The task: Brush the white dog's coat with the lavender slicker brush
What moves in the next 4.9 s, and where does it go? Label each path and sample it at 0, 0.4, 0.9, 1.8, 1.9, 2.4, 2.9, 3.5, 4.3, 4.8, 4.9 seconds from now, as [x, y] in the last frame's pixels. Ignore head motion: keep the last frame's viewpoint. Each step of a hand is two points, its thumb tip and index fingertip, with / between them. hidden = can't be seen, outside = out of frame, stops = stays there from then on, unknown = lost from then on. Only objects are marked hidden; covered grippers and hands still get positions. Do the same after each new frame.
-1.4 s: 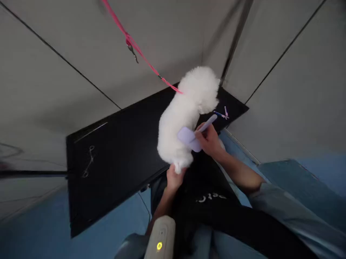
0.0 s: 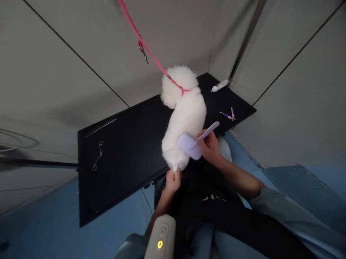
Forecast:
lavender slicker brush: [194, 143] [185, 156] [185, 163] [195, 150] [193, 155] [205, 145] [197, 145] [181, 169] [205, 126] [212, 110] [207, 115]
left hand: [179, 168]/[180, 178] [179, 169]/[177, 177] [179, 167]/[176, 177] [180, 168]/[182, 168] [180, 168]/[182, 168] [175, 170]/[179, 174] [171, 168]/[172, 170] unknown
right hand: [192, 140]/[196, 138] [185, 147]/[188, 144] [186, 147]/[190, 145] [194, 144]/[197, 143] [194, 146]/[197, 144] [204, 141]/[205, 142] [196, 142]/[198, 142] [187, 150]/[188, 149] [207, 120]/[205, 122] [216, 108]/[212, 112] [214, 107]/[210, 110]

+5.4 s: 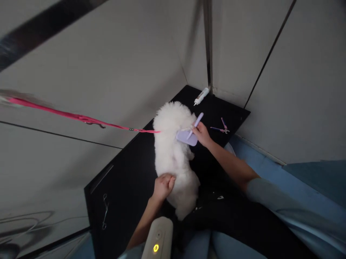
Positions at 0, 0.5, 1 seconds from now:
lavender slicker brush: [189, 134] [191, 146] [190, 160]
right hand: [186, 134]/[189, 134] [191, 146]/[191, 145] [191, 159]/[192, 157]

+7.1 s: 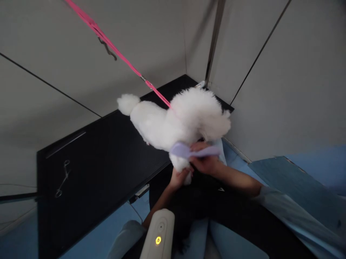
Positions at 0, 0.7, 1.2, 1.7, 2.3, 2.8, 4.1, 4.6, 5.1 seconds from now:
lavender slicker brush: [190, 152] [191, 156] [178, 136] [164, 139] [197, 147] [197, 146] [182, 158] [182, 163] [180, 178]
fluffy white dog: [174, 124] [171, 131] [164, 127] [170, 122] [172, 127] [169, 128] [170, 128] [172, 126] [173, 123]
left hand: [189, 167]/[188, 168] [186, 178]/[185, 173] [189, 174]/[187, 162] [191, 173]/[193, 162] [181, 179]/[174, 168] [170, 185]/[170, 188] [164, 188]/[162, 199] [172, 181]/[169, 194] [174, 178]/[173, 192]
right hand: [188, 156]/[189, 151] [188, 162]/[190, 158] [174, 151]/[178, 149] [165, 151]/[168, 149] [191, 156]/[193, 151] [186, 156]/[188, 151] [182, 163]/[184, 159] [185, 162]/[185, 158] [185, 169]/[185, 164]

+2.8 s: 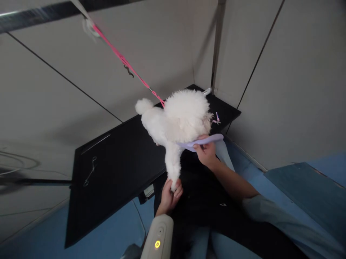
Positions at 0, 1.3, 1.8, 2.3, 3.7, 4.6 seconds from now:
lavender slicker brush: [198, 143] [184, 154] [184, 158] [182, 172] [188, 162] [191, 163]
left hand: [174, 178]/[174, 183] [168, 182]/[166, 194] [176, 177]/[173, 189] [178, 174]/[177, 188] [187, 176]/[186, 173] [189, 180]/[189, 179]
right hand: [188, 151]/[190, 148] [184, 158]/[186, 155] [187, 157]/[187, 154] [186, 163]/[188, 160] [187, 161]/[190, 157] [190, 163]/[193, 159]

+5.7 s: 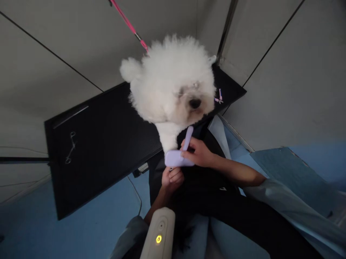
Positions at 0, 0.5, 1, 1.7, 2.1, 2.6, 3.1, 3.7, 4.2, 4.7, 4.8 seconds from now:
lavender slicker brush: [181, 154] [185, 127] [183, 157] [144, 97] [158, 90] [159, 110] [153, 110] [151, 97] [149, 106] [146, 102] [145, 108]
fluffy white dog: [170, 90] [142, 113] [134, 90] [125, 61] [140, 50] [135, 47] [129, 64] [122, 59] [126, 71] [130, 62] [132, 64]
pink grooming leash: [130, 26] [130, 26] [130, 26] [130, 26] outside hidden hidden hidden hidden hidden hidden
left hand: [170, 159]/[173, 171] [171, 147]/[168, 151] unknown
right hand: [183, 148]/[185, 142] [183, 130]/[186, 127] [186, 160]/[183, 158] [149, 107]/[148, 106] [158, 96]/[158, 103] [159, 105]/[159, 111] [158, 118]/[158, 121] [153, 111]/[154, 114] [149, 110]/[151, 112] [142, 110]/[147, 113] [141, 111]/[145, 115]

